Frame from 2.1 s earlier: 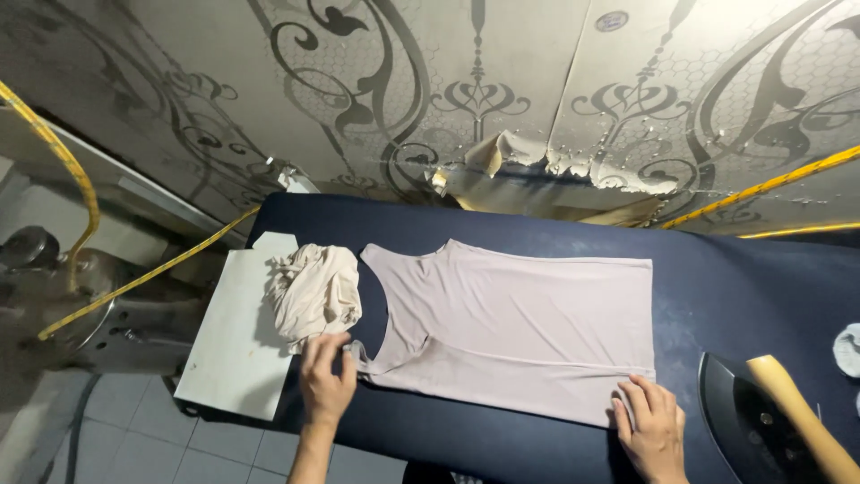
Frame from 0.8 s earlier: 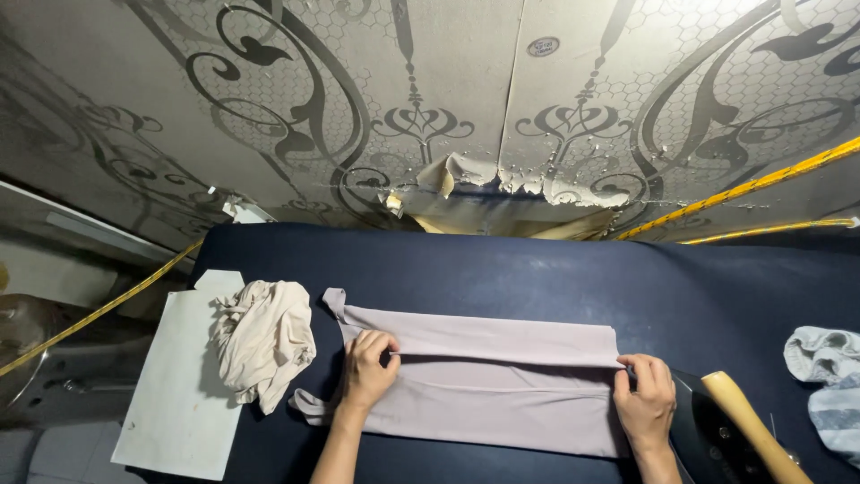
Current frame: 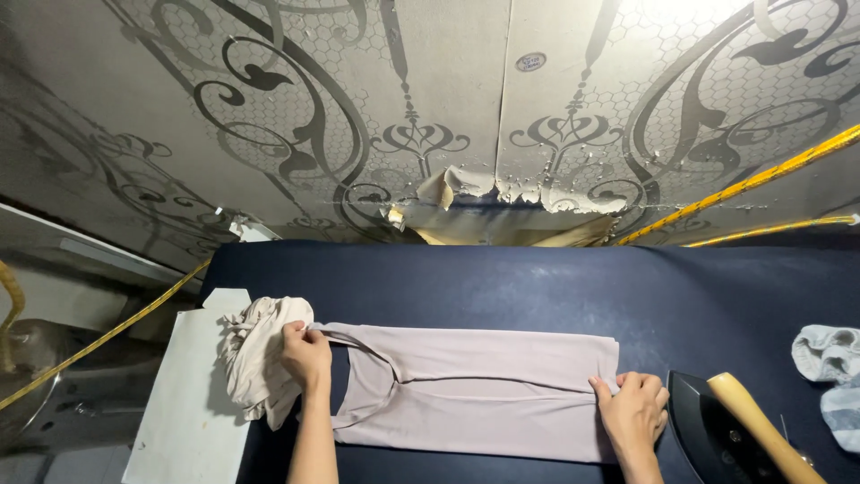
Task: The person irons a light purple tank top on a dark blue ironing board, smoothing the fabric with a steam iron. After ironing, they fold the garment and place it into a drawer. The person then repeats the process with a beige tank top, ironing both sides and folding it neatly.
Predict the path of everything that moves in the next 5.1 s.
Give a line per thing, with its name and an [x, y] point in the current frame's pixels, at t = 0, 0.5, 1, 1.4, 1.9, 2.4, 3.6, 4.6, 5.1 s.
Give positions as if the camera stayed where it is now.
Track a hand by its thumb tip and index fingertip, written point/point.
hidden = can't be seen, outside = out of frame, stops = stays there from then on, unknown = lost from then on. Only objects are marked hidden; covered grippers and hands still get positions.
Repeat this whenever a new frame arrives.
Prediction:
light purple tank top: [477, 393] [474, 381] [471, 382] [526, 393] [447, 394] [462, 390] [536, 241] [511, 360] [612, 475]
left hand: [311, 326]/[305, 322] [398, 339]/[376, 317] [325, 340]/[314, 331] [365, 352]/[363, 346] [366, 355]/[400, 341] [413, 342]/[406, 321] [472, 280]/[487, 267] [485, 382]/[476, 381] [580, 475]/[586, 460]
right hand: [591, 379]/[623, 378] [593, 372]/[613, 379] [601, 368]/[602, 365] [670, 379]/[663, 372] [459, 381]/[467, 358] [535, 410]/[547, 409] [601, 293]/[587, 278] [549, 379]/[569, 385] outside

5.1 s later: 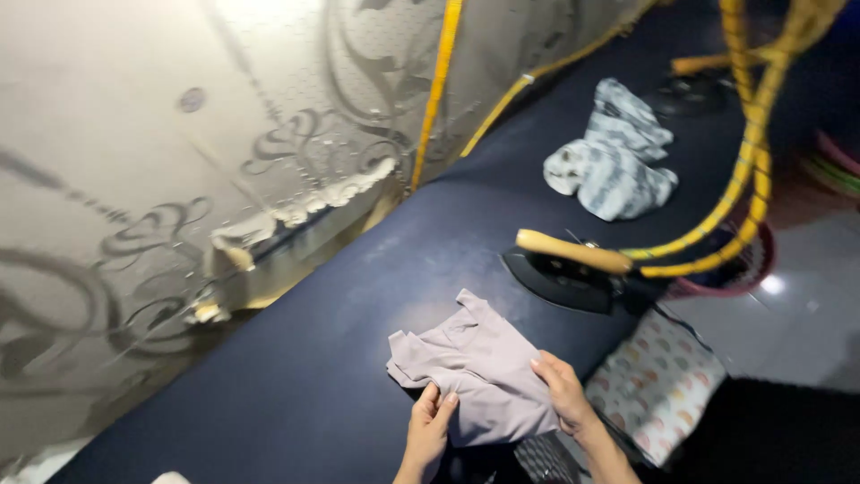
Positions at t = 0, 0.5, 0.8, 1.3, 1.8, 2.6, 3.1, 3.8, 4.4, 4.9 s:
light purple tank top: [477, 376] outside outside [679, 472] [681, 475] hidden hidden hidden hidden hidden
beige tank top: [171, 479] [171, 479] [171, 479] [171, 479] [171, 479] [171, 479] [292, 359] [383, 326] [357, 365] [303, 327]
left hand: [455, 396]/[456, 378] outside outside [631, 464]/[626, 448] [616, 479]/[613, 464] [408, 454]/[405, 450] [262, 476]/[243, 459] outside [279, 447]/[270, 441] outside/[48, 471]
right hand: [533, 362]/[516, 359] outside outside outside outside [430, 419]/[425, 407] [313, 449]/[303, 460] [486, 257]/[493, 250] [398, 369]/[389, 356] [395, 268]/[388, 253]

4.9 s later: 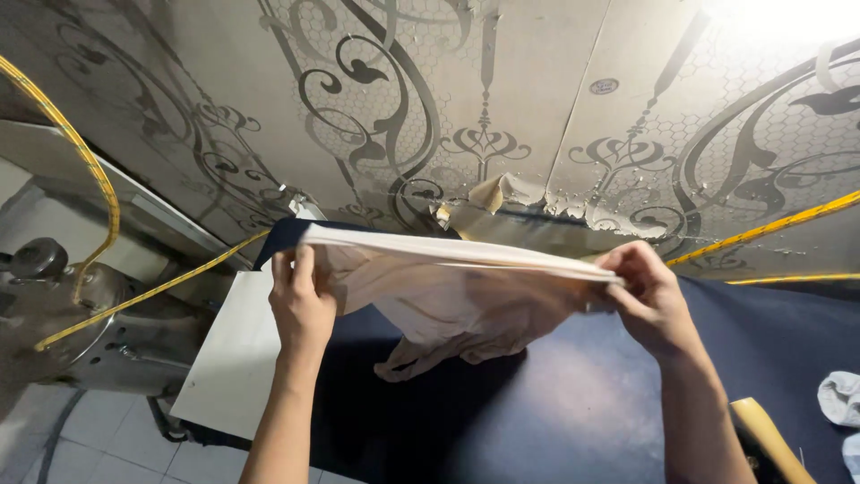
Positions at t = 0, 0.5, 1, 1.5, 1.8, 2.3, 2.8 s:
beige tank top: [454, 296] [546, 208] [508, 233] [524, 154] [520, 170] [521, 169] [534, 146]
left hand: [315, 274]/[319, 252] [317, 171]/[294, 143] [363, 209]/[365, 173] [402, 90]/[396, 43] [409, 102]/[416, 65] [390, 95]/[386, 75] [403, 53]/[391, 56]
right hand: [625, 280]/[628, 265] [729, 217]/[732, 200] [675, 261]/[651, 239] [683, 173]/[677, 144] [636, 199]/[654, 190] [660, 199]/[647, 187] [710, 178]/[697, 172]

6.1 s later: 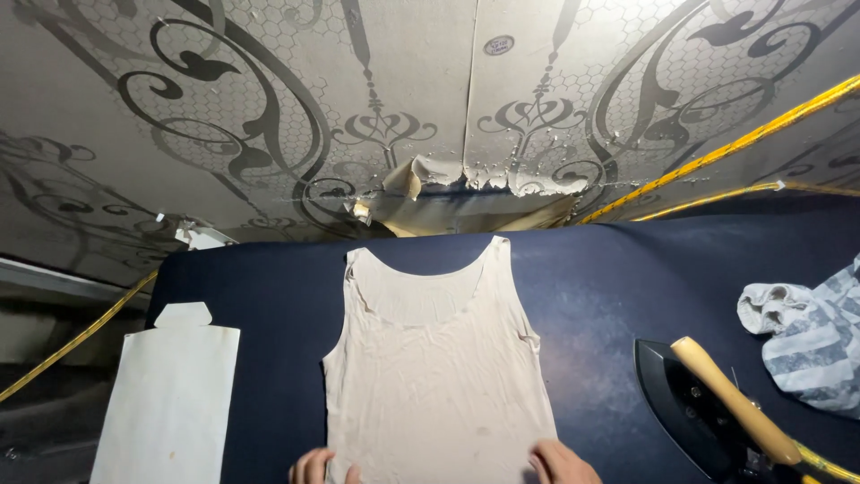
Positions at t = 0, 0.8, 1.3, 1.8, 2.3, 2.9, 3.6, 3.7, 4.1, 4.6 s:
beige tank top: [437, 376] [447, 351] [465, 337] [513, 319] [530, 293] [448, 339] [390, 371] [411, 352] [354, 383] [354, 383]
steam iron with wooden handle: [705, 407] [705, 407] [705, 407] [693, 380] [705, 399] [535, 323] [487, 374] [440, 406] [383, 298] [417, 311]
left hand: [360, 446]/[343, 435] [518, 430]/[520, 402] [524, 403]/[523, 396] [502, 266]/[505, 246] [538, 232]/[528, 228] [387, 273]/[386, 260] [374, 262]/[368, 259] [373, 261]/[367, 260] [342, 251]/[340, 250] [290, 416]/[287, 413]
right hand: [521, 444]/[518, 428] [549, 333]/[549, 330] [555, 319]/[558, 319] [664, 333]/[678, 315] [727, 408]/[732, 401] [546, 312]/[564, 307] [484, 376]/[501, 357] [450, 406]/[462, 386] [370, 285]/[379, 288] [413, 296]/[424, 288]

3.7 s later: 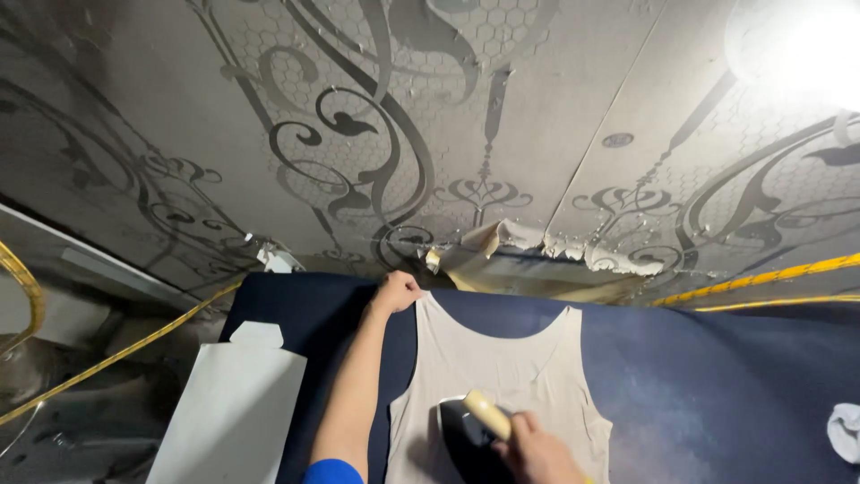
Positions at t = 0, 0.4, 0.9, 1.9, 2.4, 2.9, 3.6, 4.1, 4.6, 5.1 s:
beige tank top: [490, 383] [454, 408] [454, 408] [454, 408] [441, 392] [467, 395] [503, 402] [508, 413] [503, 406] [594, 249]
steam iron with wooden handle: [484, 437] [439, 323] [471, 341] [506, 402] [540, 421] [405, 398] [719, 436] [739, 454] stops
left hand: [423, 288]/[417, 285] [399, 276]/[397, 274] [340, 432]/[336, 429] [375, 291]/[365, 285] [362, 354]/[354, 352] [290, 401]/[284, 404] [388, 419]/[379, 416] [390, 358]/[382, 349] [389, 425]/[380, 419] [362, 173]/[358, 147]
right hand: [502, 438]/[513, 419] [435, 313]/[443, 316] [476, 327]/[487, 321] [515, 402]/[529, 386] [539, 417]/[564, 410] [403, 401]/[416, 381] [698, 421]/[738, 414] [594, 372]/[601, 375] outside [813, 258]/[795, 242]

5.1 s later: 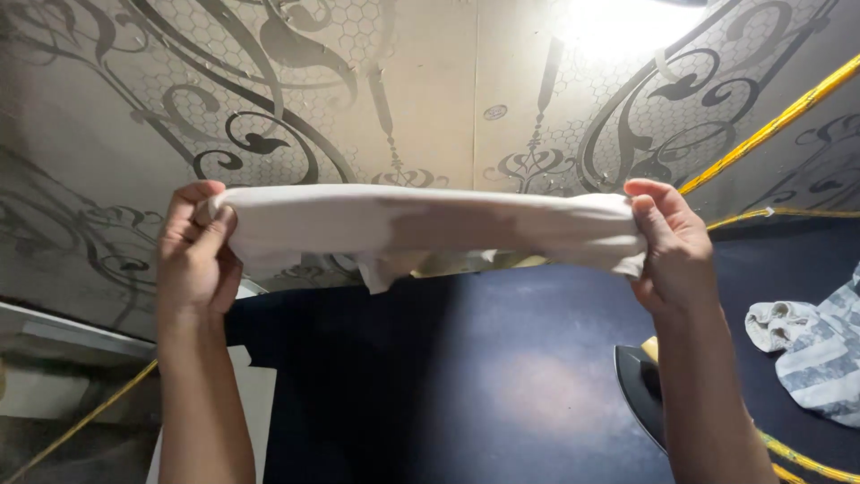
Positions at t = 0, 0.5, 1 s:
beige tank top: [430, 231] [438, 371] [440, 386]
left hand: [229, 209]/[219, 188] [325, 426]/[320, 415] [354, 474]/[348, 454]
right hand: [638, 199]/[625, 189] [577, 371]/[571, 369] [569, 451]/[574, 445]

